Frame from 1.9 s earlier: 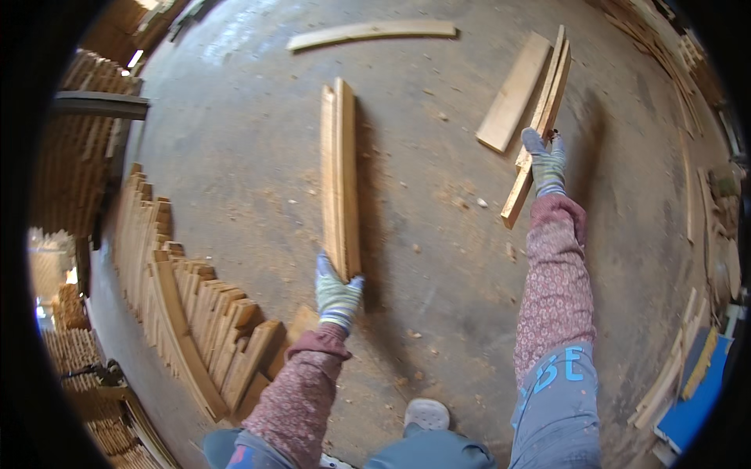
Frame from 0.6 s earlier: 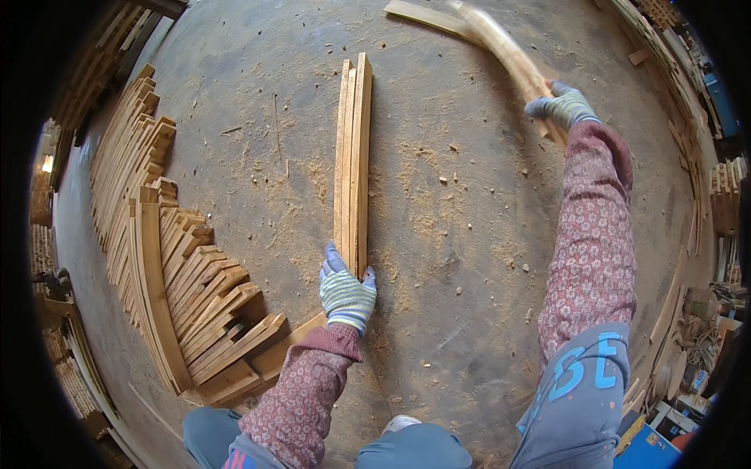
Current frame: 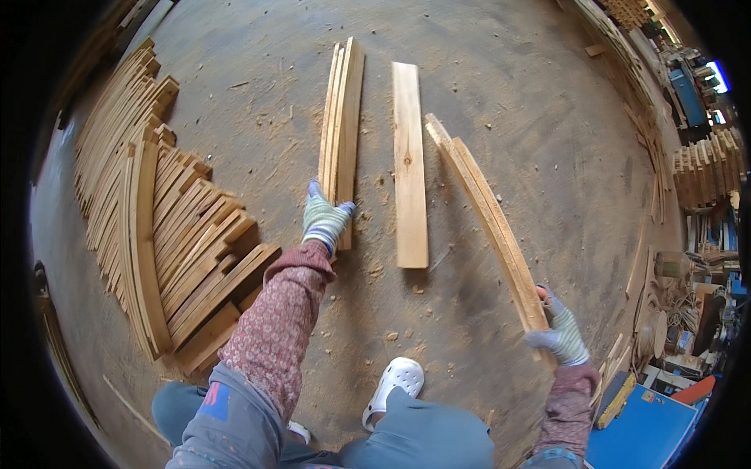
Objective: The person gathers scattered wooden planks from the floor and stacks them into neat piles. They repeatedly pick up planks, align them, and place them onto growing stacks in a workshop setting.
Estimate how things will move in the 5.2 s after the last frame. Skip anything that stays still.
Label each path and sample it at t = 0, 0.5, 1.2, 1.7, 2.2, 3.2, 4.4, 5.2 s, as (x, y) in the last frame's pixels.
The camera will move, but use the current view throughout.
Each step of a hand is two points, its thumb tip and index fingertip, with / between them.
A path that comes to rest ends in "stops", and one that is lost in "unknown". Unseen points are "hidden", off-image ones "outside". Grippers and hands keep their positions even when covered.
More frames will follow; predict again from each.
bundle of wooden planks: (340, 141) (334, 200) (356, 212) (385, 211) (175, 211) (166, 245) stops
bundle of wooden planks: (493, 229) (377, 152) (381, 219) (401, 215) (187, 244) (183, 262) (183, 262) (177, 258)
long pale wooden plank: (410, 164) (386, 138) hidden hidden hidden hidden hidden hidden
wooden plank: hidden hidden hidden hidden hidden (102, 333) (124, 394) (124, 394)
thin wooden strip: (133, 410) (133, 410) (133, 410) (133, 410) (133, 410) (133, 410) (121, 368) (146, 234)
left hand: (351, 203)/(314, 181) (353, 284)/(316, 259) (365, 291)/(340, 270) (176, 297)/(151, 255) (158, 308)/(128, 283) (139, 343)/(136, 337) (158, 434)/(147, 426) (159, 320)/(149, 308)
right hand: (529, 337)/(537, 286) (365, 232)/(396, 179) (356, 280)/(398, 230) (377, 238)/(411, 187) (138, 255)/(175, 172) (204, 254)/(220, 201) (192, 231)/(192, 209) (171, 270)/(191, 235)

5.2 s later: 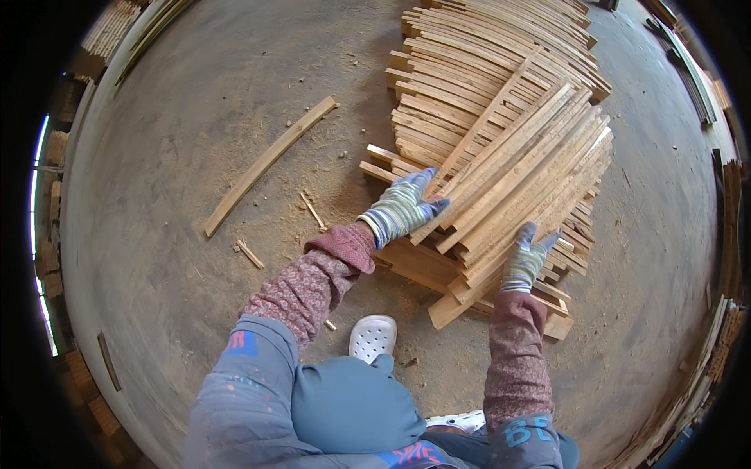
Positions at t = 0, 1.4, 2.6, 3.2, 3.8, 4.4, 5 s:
left hand: (449, 204)/(427, 166) (557, 223)/(612, 224) outside/(517, 460) outside unknown
right hand: (529, 217)/(560, 225) (570, 287)/(604, 248) outside/(555, 453) outside outside unknown

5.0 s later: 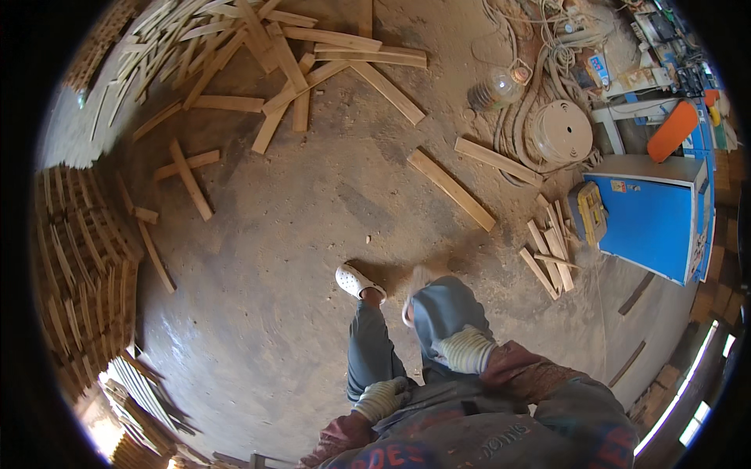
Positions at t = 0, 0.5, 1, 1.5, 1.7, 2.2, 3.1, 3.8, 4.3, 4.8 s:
wooden plank: (453, 189) (453, 189) (450, 189) (346, 140) (260, 122) (192, 170) (178, 164) hidden hidden hidden
wooden plank: (500, 161) (500, 161) (497, 161) (513, 162) hidden hidden (229, 104) hidden hidden hidden
wooden plank: (191, 179) (191, 179) (191, 179) (191, 179) (191, 179) (187, 179) (180, 166) hidden hidden hidden
left hand: (410, 394)/(406, 389) (403, 238)/(398, 236) (426, 167)/(429, 159) (305, 141)/(311, 129) (243, 164)/(228, 152) (216, 198)/(199, 203) (213, 153)/(194, 168) (207, 136)/(199, 145) (207, 152)/(198, 151) (177, 168)/(182, 171)
right hand: (437, 359)/(439, 351) (452, 183)/(459, 180) (475, 145)/(483, 156) (455, 130)/(470, 133) (446, 124)/(463, 124) (376, 65)/(393, 47) (252, 112)/(244, 89) (199, 143)/(205, 153) (189, 148)/(191, 146) (195, 162)/(197, 136)

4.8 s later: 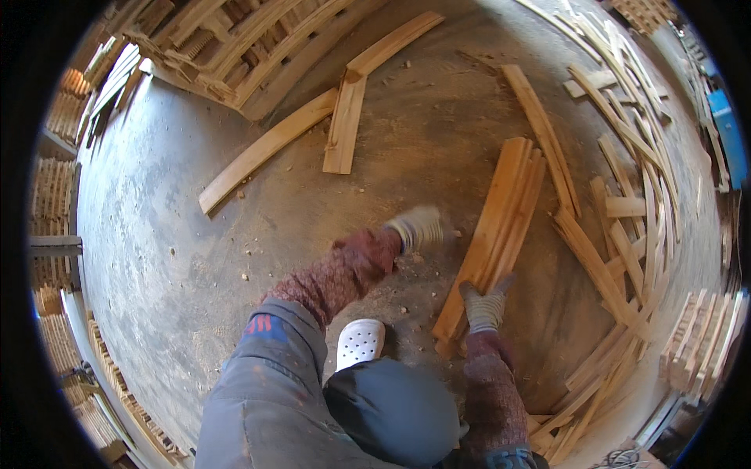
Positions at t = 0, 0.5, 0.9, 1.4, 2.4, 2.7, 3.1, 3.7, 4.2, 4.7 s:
short wooden board: (344, 124) (315, 175) (270, 181) (333, 107) (366, 158) (378, 153) hidden hidden hidden hidden
long wooden plank: (265, 148) (265, 148) (290, 135) (350, 68) (375, 159) (387, 154) hidden hidden hidden hidden
wooden plank: (394, 42) (394, 42) (394, 42) (394, 42) (390, 147) (396, 152) hidden hidden hidden hidden
knotty wooden plank: hidden hidden hidden hidden hidden hidden (595, 409) (592, 403) (582, 426) (573, 423)
wooden plank: (513, 422) (513, 422) (513, 422) (513, 422) (513, 422) (513, 422) (513, 422) (513, 422) (513, 422) (524, 398)
wooden plank: (536, 431) (536, 431) (536, 431) (536, 431) (536, 431) (536, 431) (536, 431) (536, 431) (540, 440) (511, 420)
left hand: (457, 242)/(444, 236) (282, 216)/(269, 169) (239, 206)/(234, 163) (316, 153)/(291, 112) (378, 203)/(360, 177) (403, 205)/(367, 158) (412, 193)/(401, 144) (503, 396)/(529, 381) (510, 422)/(533, 421) (478, 409)/(510, 399)
right hand: (464, 283)/(514, 277) (465, 285)/(520, 281) (465, 287)/(520, 283) (460, 287)/(515, 287) (420, 231)/(472, 225) (386, 232)/(424, 216) (533, 346)/(542, 334) (549, 408)/(567, 414) (560, 456)/(579, 448) (550, 455)/(571, 443)

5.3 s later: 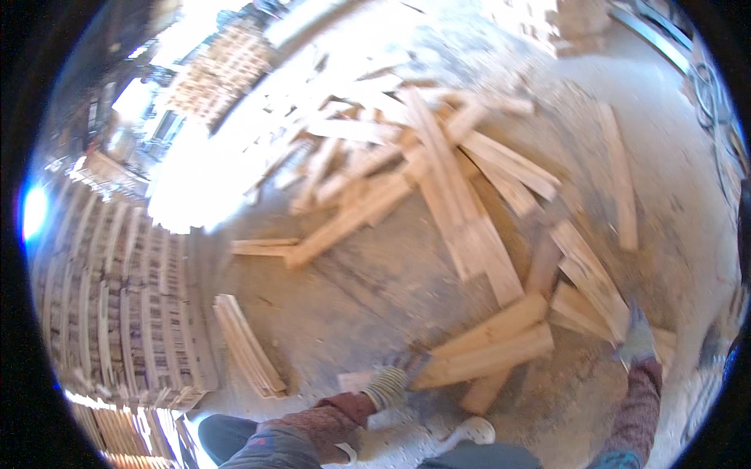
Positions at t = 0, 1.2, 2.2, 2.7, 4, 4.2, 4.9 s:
knotty wooden plank: (590, 276) (242, 293) hidden hidden hidden hidden hidden
long wooden plank: (581, 264) (310, 302) hidden hidden hidden hidden hidden
wooden plank: (481, 337) (239, 356) hidden hidden hidden hidden hidden
wooden plank: (469, 363) (207, 373) hidden hidden hidden hidden hidden
brown wooden plank: (522, 322) (522, 322) (522, 322) hidden (485, 316) (485, 358) (318, 197)
long wooden plank: (615, 326) (615, 326) (615, 326) (615, 326) (615, 326) (615, 327) (433, 273)
left hand: (410, 392)/(421, 357) (221, 378)/(215, 374) (204, 363)/(177, 358) unknown
right hand: (612, 346)/(633, 296) (277, 326)/(291, 281) (258, 332)/(260, 303) (350, 252)/(351, 192) (499, 347)/(508, 335) (549, 340)/(558, 332) (428, 258)/(437, 237)

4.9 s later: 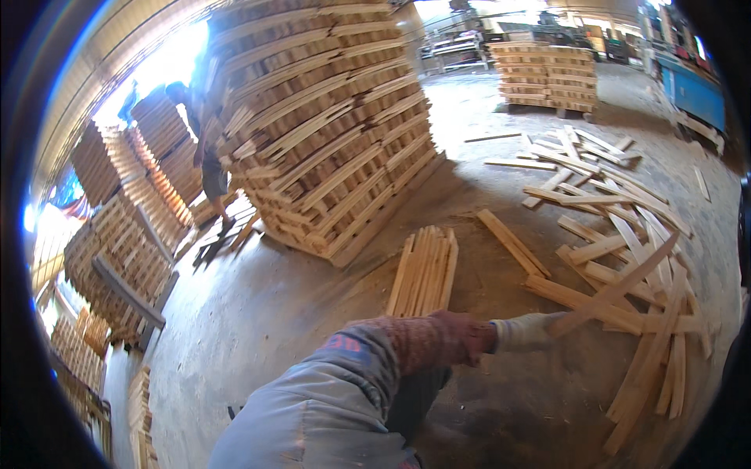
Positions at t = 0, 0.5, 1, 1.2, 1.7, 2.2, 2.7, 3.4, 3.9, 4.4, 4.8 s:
brown wooden plank: (616, 287) (569, 243) (513, 230) (503, 245) (486, 215) (386, 225) (392, 281) hidden hidden hidden hidden
long wooden plank: (622, 404) (583, 243) (522, 231) (512, 246) (493, 216) (388, 226) (396, 282) hidden hidden hidden hidden
long wooden plank: (598, 311) (598, 311) (598, 311) (598, 311) (598, 311) (598, 311) (598, 311) (586, 322) (528, 316) (511, 302) (490, 251)
pale wooden plank: hidden hidden hidden hidden hidden hidden hidden (630, 252) (630, 252) (627, 239) (645, 309)
left hand: (553, 349)/(571, 309) (545, 312)/(544, 272) (512, 297)/(513, 261) (511, 296)/(517, 266) (497, 284)/(499, 246) (381, 279)/(376, 255) (384, 324)/(382, 320) (463, 287)/(469, 281) (552, 312)/(551, 319) (535, 273)/(526, 276) (524, 254)/(498, 245)
right hand: (637, 396)/(642, 389) (609, 256)/(599, 255) (518, 167)/(534, 138) (479, 167)/(490, 129) (562, 234)/(565, 212) (524, 265)/(532, 247) (501, 306)/(513, 293) (604, 326)/(614, 304) (565, 318)/(570, 304) (630, 274)/(646, 256) (644, 360)/(665, 339)

